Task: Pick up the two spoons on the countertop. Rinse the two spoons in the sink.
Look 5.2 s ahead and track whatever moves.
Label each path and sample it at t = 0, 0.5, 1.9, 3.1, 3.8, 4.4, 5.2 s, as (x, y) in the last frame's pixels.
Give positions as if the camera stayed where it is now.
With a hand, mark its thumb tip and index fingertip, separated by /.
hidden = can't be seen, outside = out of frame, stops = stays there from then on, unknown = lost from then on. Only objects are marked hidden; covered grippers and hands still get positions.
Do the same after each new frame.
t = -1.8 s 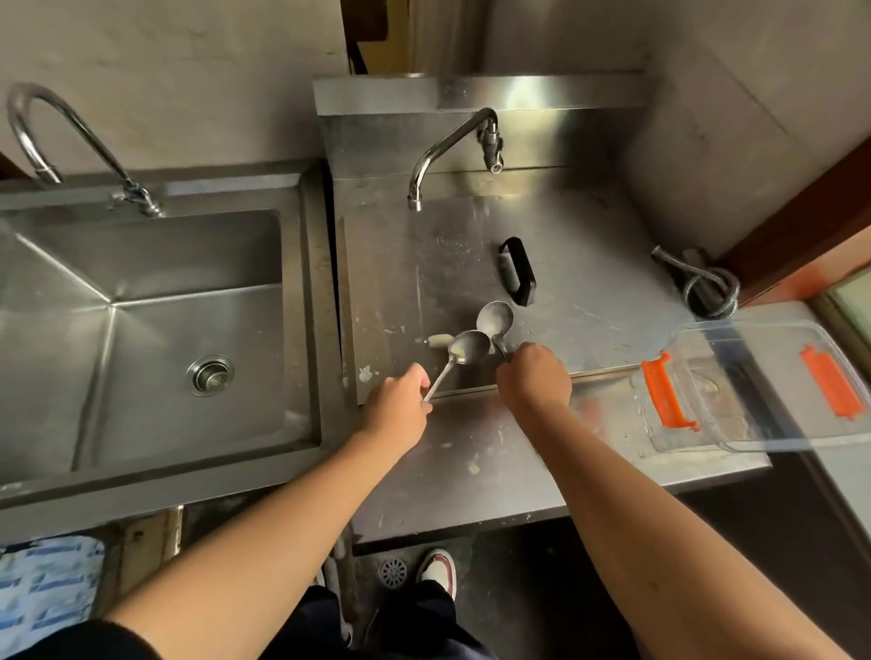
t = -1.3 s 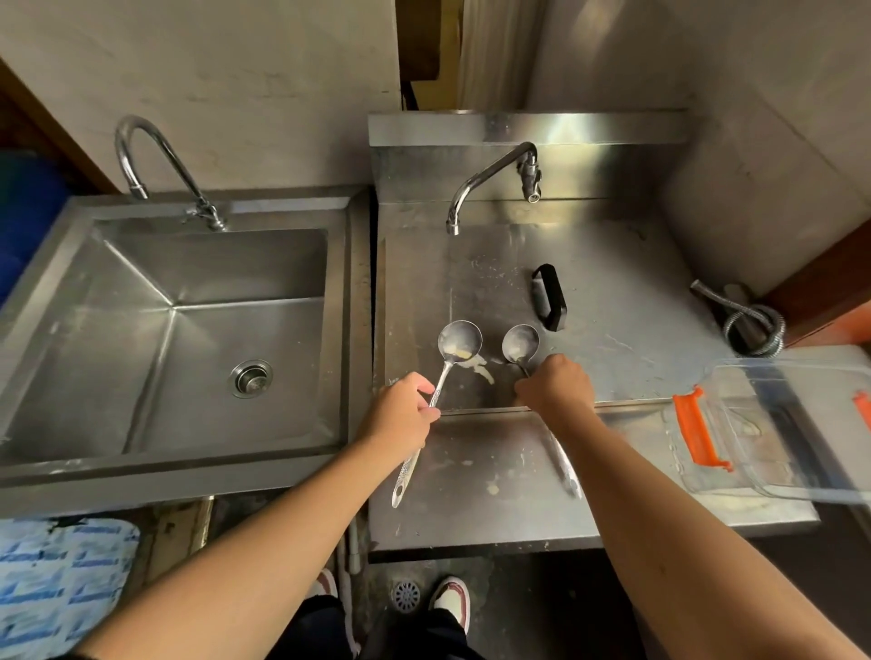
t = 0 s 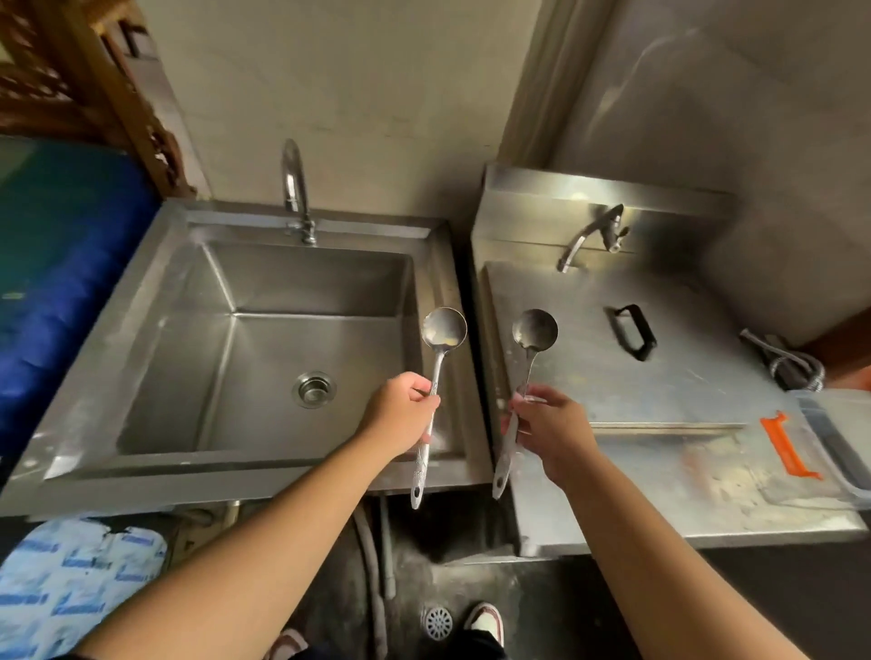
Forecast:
metal ladle spoon: (442, 342) (227, 305) (290, 246) (307, 253) (302, 253) (303, 262) (316, 263)
metal ladle spoon: (532, 343) (321, 306) (322, 242) (343, 244) (339, 243) (331, 256) (338, 248)
left hand: (434, 399)/(434, 394) (242, 365)/(244, 366) (307, 276)/(308, 278) (285, 227)/(289, 226) (284, 229)/(287, 230) (314, 269)/(308, 252) (318, 252)/(325, 253)
right hand: (514, 405)/(516, 398) (307, 365)/(303, 360) (315, 260)/(317, 273) (323, 267)/(337, 271) (319, 265)/(332, 268) (315, 282)/(320, 279) (319, 277)/(324, 273)

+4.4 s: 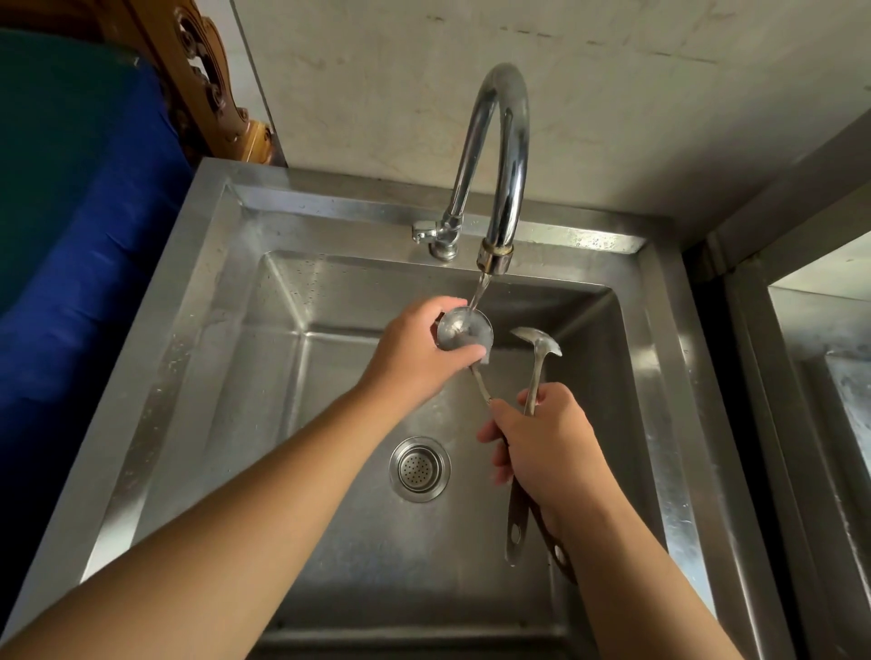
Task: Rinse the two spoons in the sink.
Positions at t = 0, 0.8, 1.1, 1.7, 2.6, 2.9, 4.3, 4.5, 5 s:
metal ladle spoon: (468, 343) (494, 349) (476, 347) (466, 346) (465, 342) (466, 347) (474, 328) (471, 315) (468, 329)
metal ladle spoon: (540, 351) (566, 342) (548, 337) (536, 342) (546, 350) (554, 351) (571, 357) (578, 349) (551, 346)
left hand: (483, 351)/(468, 309) (490, 313)/(496, 308) (468, 289)/(464, 328) (491, 322)/(473, 322) (479, 353)/(465, 299) (461, 302)/(467, 292) (502, 349)/(484, 302) (512, 323)/(487, 294) (440, 273)/(486, 289)
right hand: (503, 403)/(513, 400) (519, 405)/(529, 397) (500, 402)/(512, 398) (487, 402)/(491, 403) (489, 404)/(500, 402) (489, 404)/(502, 408) (484, 410)/(524, 428) (482, 411)/(524, 430) (475, 404)/(509, 427)

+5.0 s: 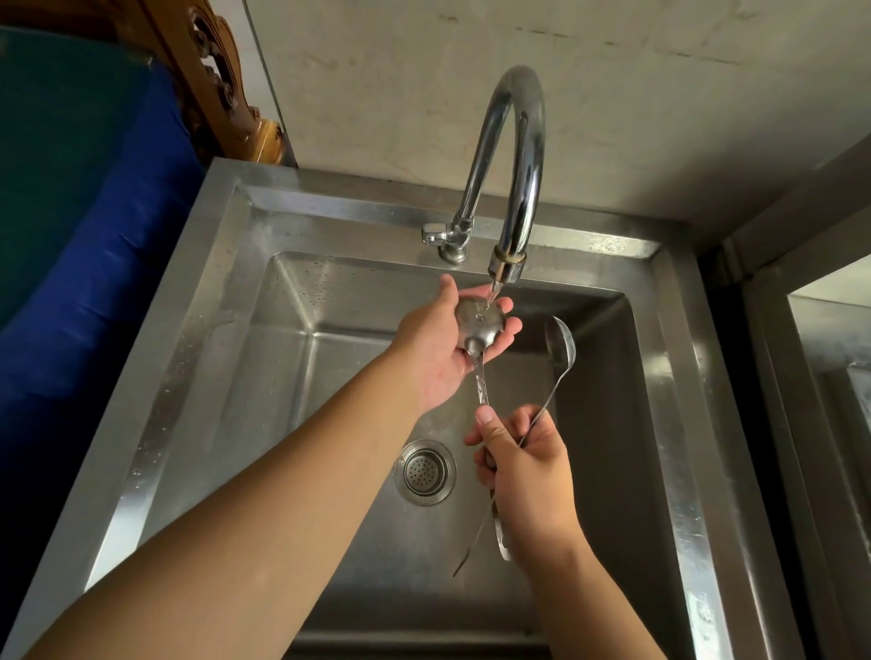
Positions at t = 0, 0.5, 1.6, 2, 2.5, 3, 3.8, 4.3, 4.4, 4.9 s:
metal ladle spoon: (478, 335) (471, 325) (451, 381) (441, 411) (440, 431) (436, 439) (490, 427) (437, 435) (437, 434) (471, 390)
metal ladle spoon: (562, 354) (542, 362) (492, 320) (460, 319) (465, 330) (464, 314) (478, 321) (458, 308) (470, 321) (460, 314)
left hand: (449, 278)/(496, 294) (500, 348)/(490, 298) (446, 357)/(449, 339) (442, 365)/(438, 363) (486, 360)/(466, 316) (512, 329)/(483, 308) (470, 270)/(476, 301) (506, 320)/(478, 300) (498, 291)/(483, 299) (454, 258)/(485, 296)
right hand: (483, 411)/(518, 436) (480, 406)/(516, 432) (489, 363)/(476, 402) (467, 360)/(443, 390) (471, 376)/(462, 423) (468, 380)/(469, 429) (480, 376)/(466, 425) (464, 364)/(421, 389) (458, 370)/(418, 404) (472, 401)/(474, 423)

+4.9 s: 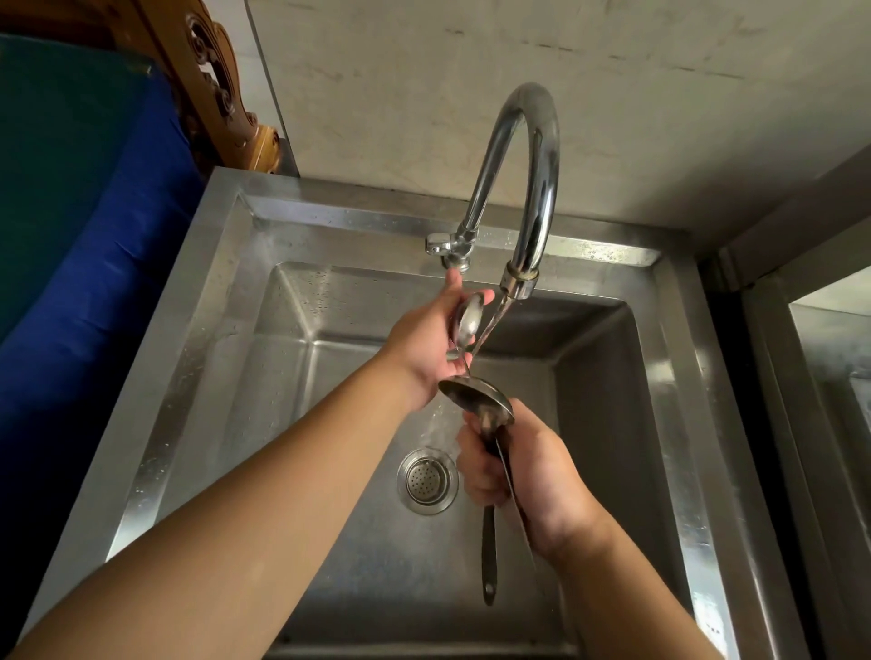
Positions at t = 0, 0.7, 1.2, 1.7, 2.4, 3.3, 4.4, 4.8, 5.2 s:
metal ladle spoon: (480, 404) (477, 386) (477, 388) (481, 380) (455, 405) (463, 399) (465, 396) (473, 395) (470, 372)
metal ladle spoon: (468, 327) (480, 340) (480, 339) (489, 337) (475, 346) (471, 339) (474, 337) (477, 341) (476, 324)
left hand: (460, 270)/(492, 308) (453, 331)/(481, 309) (490, 364)/(489, 317) (476, 309)/(492, 303) (488, 331)/(485, 313) (496, 369)/(491, 325) (500, 372)/(490, 318) (468, 311)/(485, 314) (459, 334)/(481, 304)
right hand: (481, 415)/(485, 438) (500, 415)/(476, 427) (499, 418)/(469, 427) (502, 412)/(473, 420) (482, 426)/(452, 445) (489, 429)/(454, 442) (483, 427)/(449, 434) (491, 421)/(462, 431) (491, 397)/(460, 409)

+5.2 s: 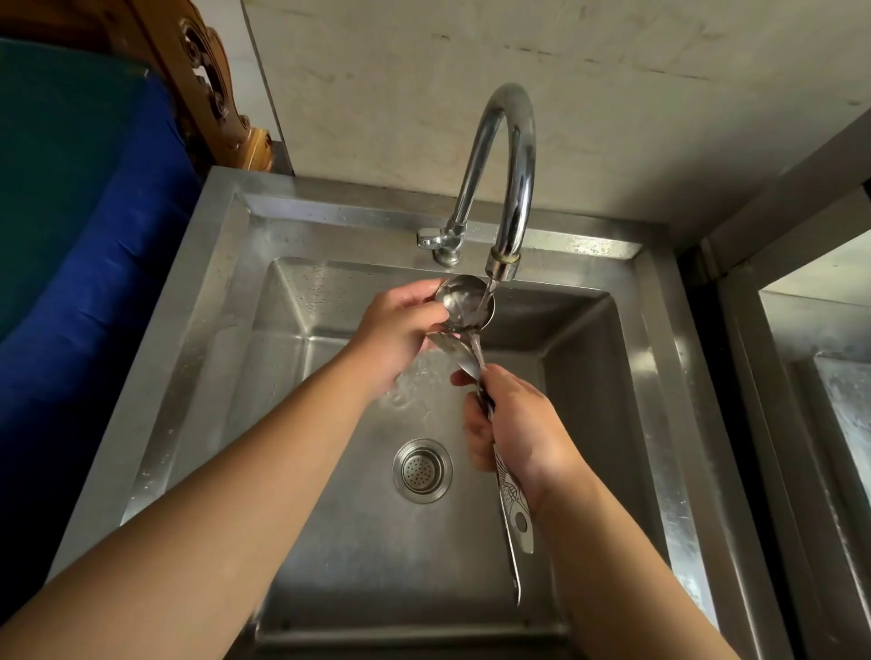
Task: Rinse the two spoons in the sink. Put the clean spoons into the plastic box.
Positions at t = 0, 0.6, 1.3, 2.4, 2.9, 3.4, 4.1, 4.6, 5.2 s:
metal ladle spoon: (460, 355) (473, 389) (481, 405) (451, 364) hidden hidden hidden hidden hidden
metal ladle spoon: (465, 310) (496, 323) (506, 334) (580, 353) hidden hidden hidden hidden hidden
left hand: (449, 320)/(470, 292) (421, 307)/(429, 228) (424, 329)/(428, 253) (415, 539)/(424, 522) unknown
right hand: (481, 377)/(452, 389) (505, 388)/(502, 422) (516, 405)/(514, 448) (623, 441)/(589, 453) unknown

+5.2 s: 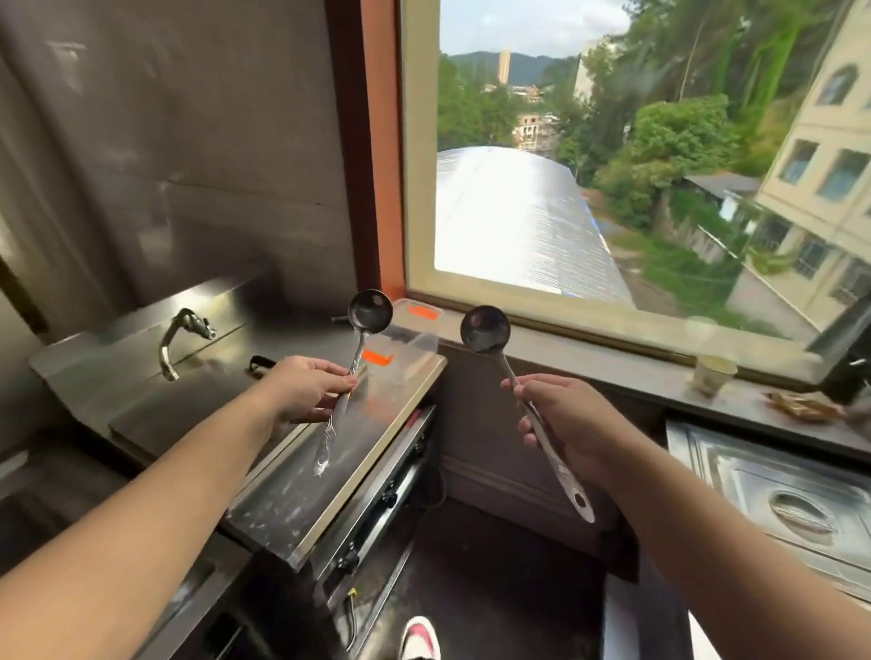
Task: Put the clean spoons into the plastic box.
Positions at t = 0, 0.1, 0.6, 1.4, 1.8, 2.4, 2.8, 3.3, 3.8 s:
metal ladle spoon: (367, 323) (377, 312) (382, 297) (404, 328) (408, 329) (397, 320) stops
metal ladle spoon: (490, 342) (485, 328) (426, 273) (432, 288) (434, 290) (421, 287) (415, 304) (419, 318) (415, 324)
left hand: (357, 385)/(355, 385) (369, 367)/(368, 367) (374, 327)/(372, 326) (384, 339)/(377, 337) (379, 328)/(379, 330) (388, 315)/(393, 323) (379, 332)/(384, 332) (380, 339)/(386, 344) (381, 338)/(383, 346)
right hand: (517, 394)/(498, 392) (507, 375)/(490, 374) (433, 304)/(425, 304) (434, 309)/(430, 311) (431, 311)/(430, 309) (408, 314)/(407, 312) (398, 316)/(412, 316) (393, 328)/(403, 344) (389, 331)/(405, 349)

